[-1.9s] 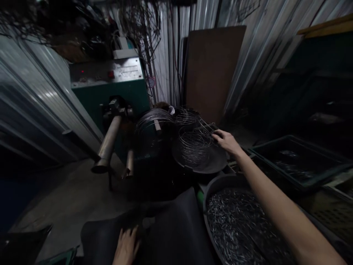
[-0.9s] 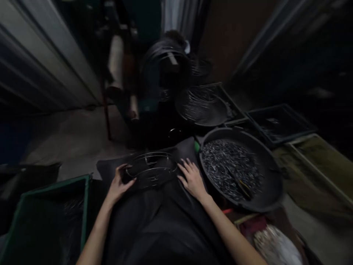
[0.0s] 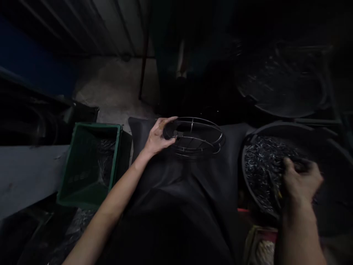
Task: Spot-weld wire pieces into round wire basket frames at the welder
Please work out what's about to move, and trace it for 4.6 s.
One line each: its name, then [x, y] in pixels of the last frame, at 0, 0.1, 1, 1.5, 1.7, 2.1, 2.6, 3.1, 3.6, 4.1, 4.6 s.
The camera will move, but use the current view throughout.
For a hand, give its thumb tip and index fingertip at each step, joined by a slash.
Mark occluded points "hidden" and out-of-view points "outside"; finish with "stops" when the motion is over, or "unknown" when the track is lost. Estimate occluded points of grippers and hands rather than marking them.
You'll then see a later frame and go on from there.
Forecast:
round wire basket frame: [194, 137] [189, 133] [182, 131] [183, 109] [182, 104] [181, 97] [179, 87] [176, 84] [187, 112] [189, 109] [186, 107]
short bent wire piece: hidden hidden [185, 125] [181, 102] [180, 96] [178, 86] [178, 74] hidden hidden hidden hidden
left hand: [176, 133]/[174, 115] [174, 133]/[170, 116] [171, 135]/[175, 119] [165, 118]/[167, 98] [163, 113]/[167, 93] [162, 106]/[166, 82] [160, 96]/[166, 70] [159, 93]/[153, 64] [167, 114]/[167, 95] [168, 113]/[173, 92] [167, 113]/[177, 90]
right hand: [282, 155]/[287, 156] [268, 151]/[277, 146] [189, 135]/[182, 127] [189, 111]/[178, 112] [188, 105]/[179, 107] [187, 98]/[177, 100] [186, 85]/[176, 87] [200, 101]/[187, 98] [244, 166]/[245, 167] [260, 145]/[262, 142] [192, 111]/[181, 104]

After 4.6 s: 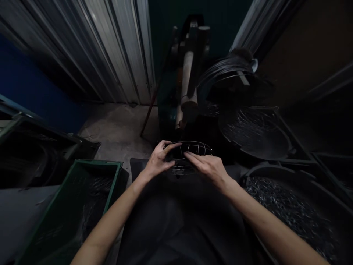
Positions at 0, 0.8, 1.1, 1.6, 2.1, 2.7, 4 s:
round wire basket frame: [189, 157] [185, 147] [183, 140] [180, 139] [180, 148] [184, 153] [182, 139]
short bent wire piece: [188, 150] [183, 140] [182, 134] hidden hidden hidden hidden
left hand: [173, 160]/[181, 144] [173, 150]/[174, 135] [171, 143]/[173, 129] [165, 145]/[158, 127] [166, 151]/[161, 139] [173, 154]/[175, 141] [170, 143]/[172, 130]
right hand: [194, 160]/[184, 153] [190, 148]/[181, 145] [189, 142]/[181, 139] [234, 168]/[232, 162] [268, 211]/[273, 217] [209, 172]/[207, 167] [186, 142]/[179, 139]

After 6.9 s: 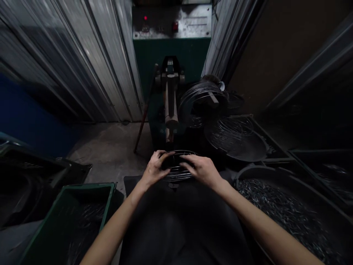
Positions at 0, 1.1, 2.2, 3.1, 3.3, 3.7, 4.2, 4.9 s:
round wire basket frame: [180, 166] [175, 153] [176, 164] [184, 180] [181, 171] [177, 169] [176, 160] [175, 151]
short bent wire piece: [180, 159] [172, 145] hidden hidden hidden hidden hidden hidden
short bent wire piece: hidden hidden hidden [217, 192] [190, 174] [176, 160] [174, 151] [173, 145]
left hand: [169, 167]/[174, 152] [165, 157]/[165, 144] [163, 170]/[156, 154] [170, 179]/[171, 166] [169, 173]/[173, 159] [168, 170]/[171, 156] [167, 162]/[165, 150] [163, 155]/[162, 143]
right hand: [183, 164]/[180, 159] [179, 153]/[169, 148] [265, 196]/[268, 194] [218, 194]/[216, 194] [194, 177]/[190, 173] [183, 168]/[173, 166] [182, 159]/[171, 160] [175, 153]/[169, 152]

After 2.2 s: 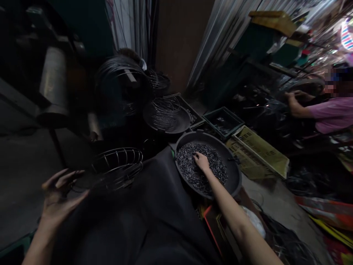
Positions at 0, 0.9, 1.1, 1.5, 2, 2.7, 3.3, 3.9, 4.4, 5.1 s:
round wire basket frame: [110, 169] [123, 182] [113, 176] [107, 176] [101, 167] [99, 155] [107, 162] [115, 168] [107, 173] [104, 164]
short bent wire piece: hidden [158, 175] [122, 176] [104, 166] [94, 158] [93, 150] hidden hidden hidden hidden
short bent wire piece: hidden hidden hidden hidden hidden hidden hidden [151, 161] [100, 166] [96, 156]
left hand: [90, 187]/[74, 171] [105, 191]/[101, 175] [100, 185]/[99, 167] [96, 184]/[92, 165] [90, 175]/[80, 161] [83, 167]/[74, 153] unknown
right hand: [193, 156]/[194, 154] [159, 176]/[158, 176] [126, 177]/[122, 174] [115, 171]/[101, 175] [108, 163]/[93, 170] [99, 158]/[90, 160] [193, 156]/[194, 154] [155, 163]/[154, 161] [115, 170]/[101, 172] [109, 161]/[95, 164]

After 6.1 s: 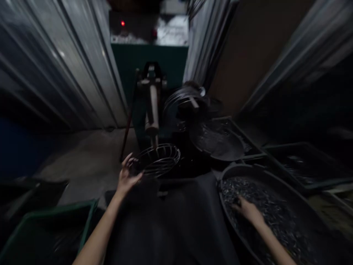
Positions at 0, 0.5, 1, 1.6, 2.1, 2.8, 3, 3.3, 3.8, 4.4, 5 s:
round wire basket frame: [156, 160] [157, 180] [171, 188] [163, 180] [162, 177] [161, 176] [162, 171] [162, 168] [159, 161] [155, 166] [165, 167]
short bent wire piece: hidden hidden [184, 198] [162, 172] [161, 166] [159, 168] [159, 164] [159, 161] [157, 155] hidden hidden
left hand: [144, 171]/[133, 155] [143, 185]/[144, 171] [157, 193]/[164, 177] [152, 185]/[156, 168] [150, 182]/[153, 165] [149, 181]/[151, 164] [149, 178]/[151, 162] [150, 174]/[150, 159] [148, 166]/[149, 152] [146, 171]/[137, 159] [154, 173]/[154, 159]
right hand: [237, 204]/[235, 198] [256, 213]/[251, 208] [185, 201]/[182, 199] [166, 182]/[160, 179] [165, 177]/[159, 171] [166, 176]/[157, 174] [167, 172]/[157, 171] [167, 170]/[157, 169] [162, 162]/[155, 161] [239, 210]/[240, 206] [253, 221]/[248, 227]

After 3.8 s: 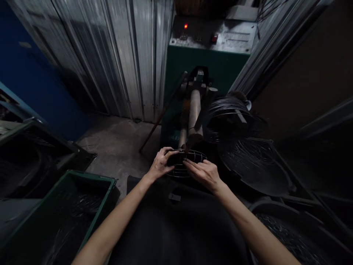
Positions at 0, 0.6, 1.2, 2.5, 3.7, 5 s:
round wire basket frame: [187, 164] [182, 168] [193, 172] [188, 172] [182, 169] [191, 184]
left hand: [173, 164]/[179, 151] [171, 169]/[166, 155] [179, 174]/[183, 160] [175, 173]/[179, 156] [165, 174]/[161, 155] [176, 185]/[185, 170]
right hand: [190, 165]/[182, 163] [269, 253]/[270, 249] outside [193, 173]/[183, 170] [262, 253]/[263, 257] [203, 190]/[197, 183]

